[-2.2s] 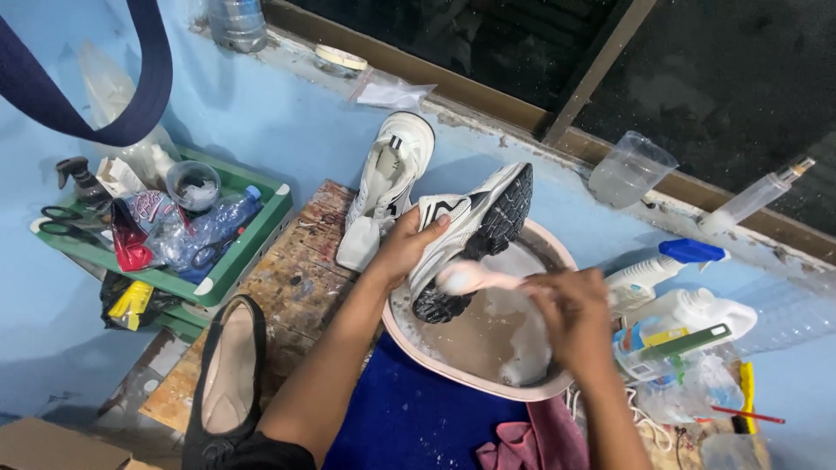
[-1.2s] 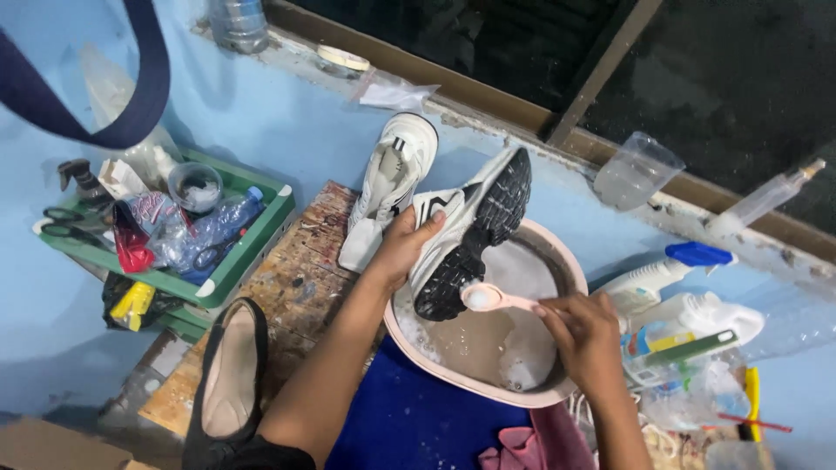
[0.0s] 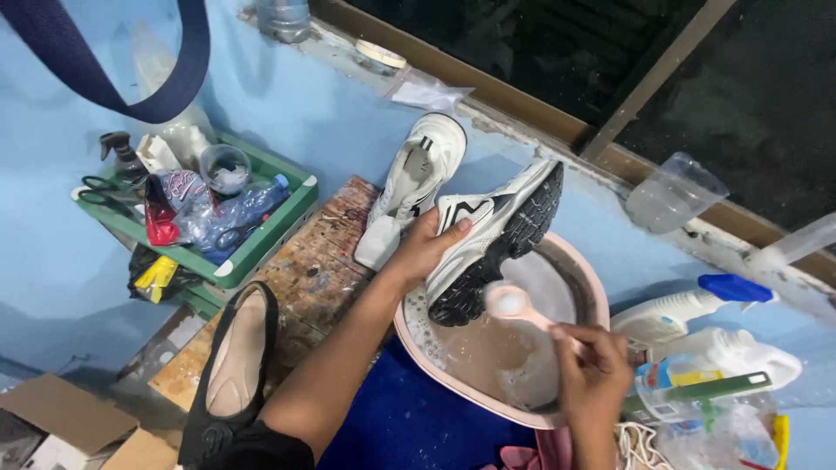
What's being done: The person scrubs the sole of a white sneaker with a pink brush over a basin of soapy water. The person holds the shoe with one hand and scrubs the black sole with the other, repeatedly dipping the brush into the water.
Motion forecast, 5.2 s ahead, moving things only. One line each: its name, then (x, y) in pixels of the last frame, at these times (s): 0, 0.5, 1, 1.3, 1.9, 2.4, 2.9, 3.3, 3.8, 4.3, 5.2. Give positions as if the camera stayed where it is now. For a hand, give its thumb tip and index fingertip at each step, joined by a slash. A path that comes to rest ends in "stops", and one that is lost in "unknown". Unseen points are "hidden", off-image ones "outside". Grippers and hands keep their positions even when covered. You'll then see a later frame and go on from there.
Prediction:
pink brush: (541, 321) (544, 347) (518, 316) (551, 331) (543, 310) (549, 313) (554, 324) (553, 333) (556, 309) (545, 324) (539, 359)
left hand: (470, 222)/(473, 214) (476, 220)/(477, 212) (477, 223)/(445, 206) (477, 223)/(456, 204) (479, 227)/(481, 217) (475, 231)/(453, 211) (474, 222)/(453, 203) (474, 224)/(446, 204) (473, 227)/(466, 210) (480, 232)/(470, 215) (474, 221)/(469, 203)
right hand: (556, 332)/(560, 328) (555, 351)/(563, 353) (529, 331)/(530, 324) (565, 341)/(569, 340) (556, 329)/(563, 321) (558, 322)/(558, 319) (572, 334)/(570, 335) (568, 345)/(567, 336) (573, 323)/(573, 319) (562, 336)/(563, 330) (549, 360)/(553, 357)

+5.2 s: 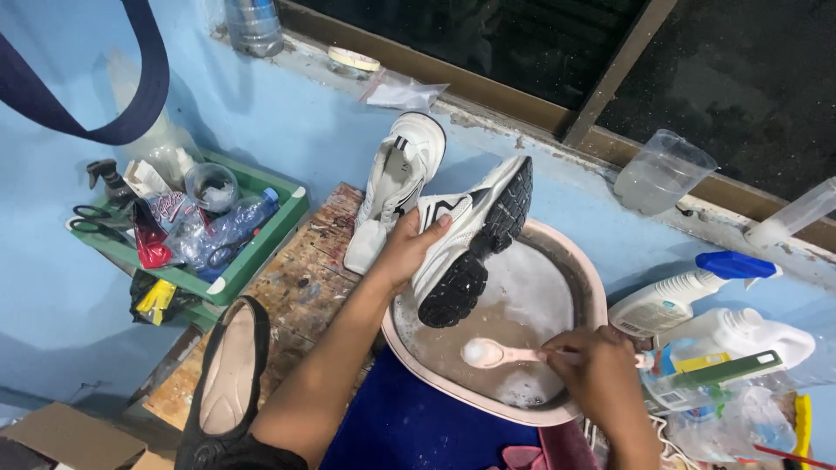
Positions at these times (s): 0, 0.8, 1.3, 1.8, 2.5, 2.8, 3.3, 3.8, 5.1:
white sneaker with black sole: (470, 239) (471, 242) (477, 249) (476, 251) (473, 245) (475, 246) (478, 245) (475, 251) (479, 280)
pink brush: (530, 355) (521, 308) (537, 331) (564, 311) (530, 324) (505, 310) (549, 320) (527, 318) (553, 304)
left hand: (450, 217)/(448, 200) (452, 222)/(424, 206) (453, 224)/(439, 204) (449, 225)/(420, 209) (450, 221)/(420, 206) (453, 222)/(422, 207) (449, 221)/(420, 206) (451, 223)/(424, 206) (469, 247)/(454, 223)
right hand: (540, 355)/(545, 352) (544, 324)/(538, 319) (553, 343)/(554, 330) (579, 322)/(582, 318) (549, 343)/(548, 326) (522, 330)/(524, 313) (563, 331)/(563, 326) (546, 331)/(547, 322) (572, 321)/(571, 311)

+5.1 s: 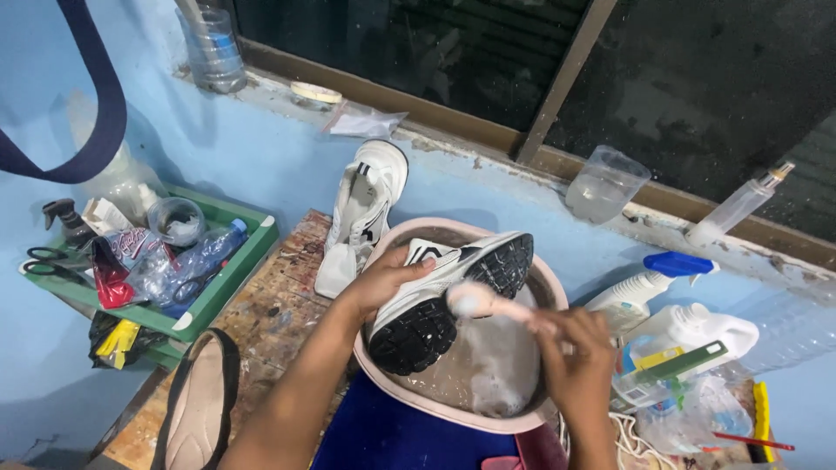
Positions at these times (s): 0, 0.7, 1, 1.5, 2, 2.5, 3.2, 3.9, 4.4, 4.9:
white sneaker with black sole: (447, 295) (440, 283) (442, 290) (441, 301) (437, 287) (435, 292) (426, 297) stops
pink brush: (515, 311) (534, 334) (524, 349) (563, 287) (532, 339) (569, 265) (548, 305) (540, 276) (561, 292) (537, 329)
left hand: (433, 264)/(419, 242) (428, 253)/(403, 234) (428, 258)/(403, 242) (430, 269)/(411, 245) (421, 257)/(397, 238) (411, 255)/(418, 254) (413, 266)/(414, 245) (414, 273)/(427, 262) stops
right hand: (533, 326)/(532, 316) (557, 346)/(549, 341) (540, 357)/(536, 352) (582, 306)/(582, 302) (550, 350)/(545, 340) (585, 277)/(586, 272) (566, 318)/(565, 312) (559, 286)/(559, 286) (576, 301)/(583, 303) (552, 338)/(549, 336)

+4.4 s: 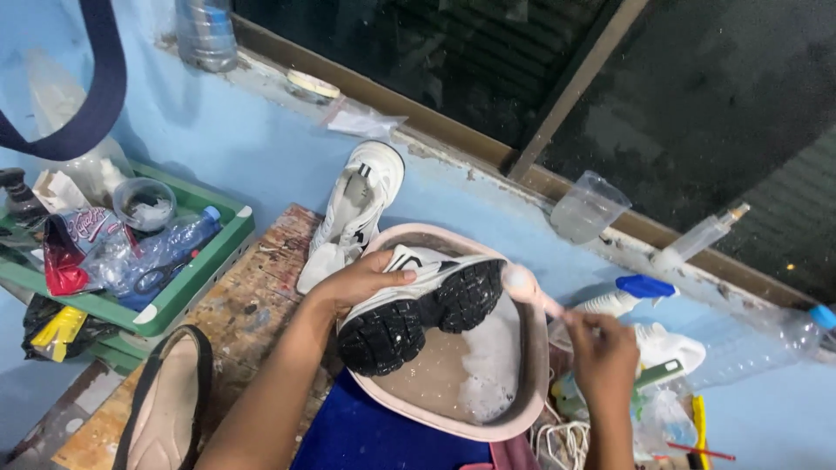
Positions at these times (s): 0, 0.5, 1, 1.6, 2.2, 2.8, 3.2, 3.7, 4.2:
pink brush: (550, 305) (526, 339) (517, 318) (542, 308) (541, 316) (530, 320) (547, 314) (531, 326) (540, 324)
right hand: (565, 315)/(569, 317) (540, 348)/(537, 346) (527, 327)/(528, 321) (559, 317)/(555, 318) (557, 325)/(550, 326) (540, 328)/(541, 326) (560, 322)/(558, 321) (543, 329)/(548, 326) (554, 330)/(557, 329)

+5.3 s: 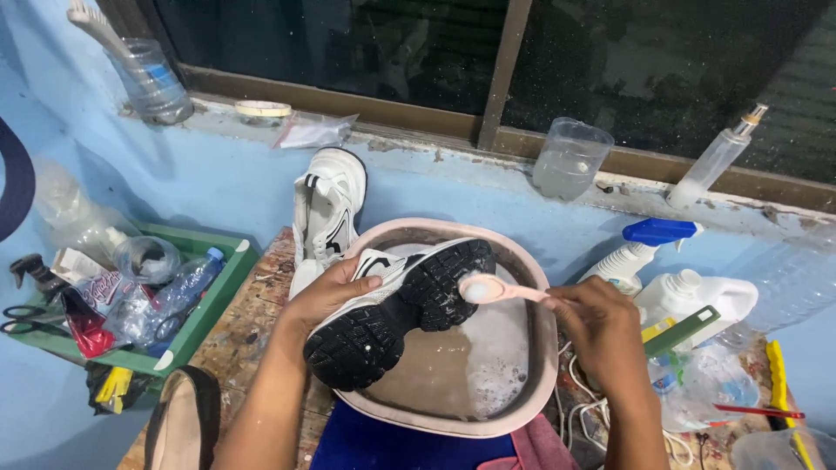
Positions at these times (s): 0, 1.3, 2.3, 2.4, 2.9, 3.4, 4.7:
pink brush: (525, 292) (550, 297) (527, 278) (499, 305) (510, 333) (489, 365) (510, 294)
left hand: (381, 281)/(392, 261) (379, 279)/(366, 249) (377, 276)/(388, 262) (377, 274)/(389, 261) (381, 276)/(389, 257) (382, 278)/(393, 259) (379, 279)/(385, 272)
right hand: (546, 302)/(545, 297) (570, 304)/(576, 302) (543, 292)/(551, 288) (516, 312)/(522, 307) (529, 337)/(538, 333) (498, 368)/(498, 359) (529, 302)/(524, 298)

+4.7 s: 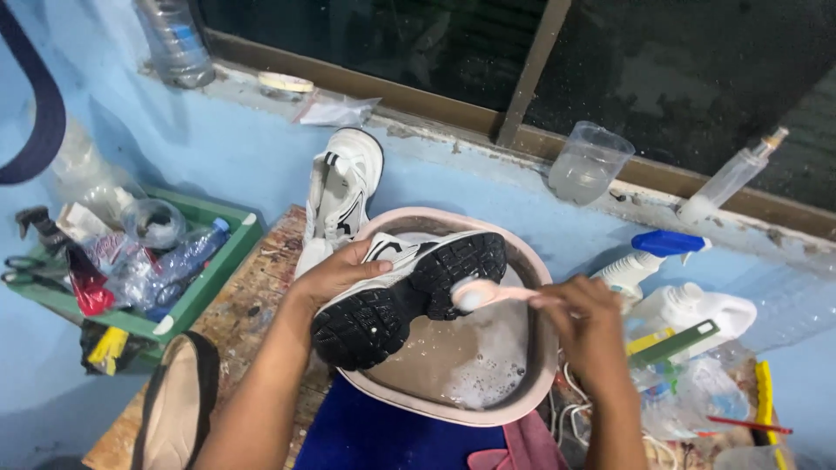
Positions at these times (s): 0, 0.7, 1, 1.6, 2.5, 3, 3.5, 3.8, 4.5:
pink brush: (519, 294) (543, 283) (529, 296) (525, 290) (550, 284) (529, 330) (512, 297) (519, 294) (487, 346)
right hand: (537, 303)/(531, 299) (559, 295)/(563, 291) (549, 307)/(544, 302) (538, 298)/(534, 296) (564, 292)/(567, 291) (549, 330)/(544, 330) (528, 308)/(528, 299) (534, 305)/(531, 295) (496, 343)/(499, 348)

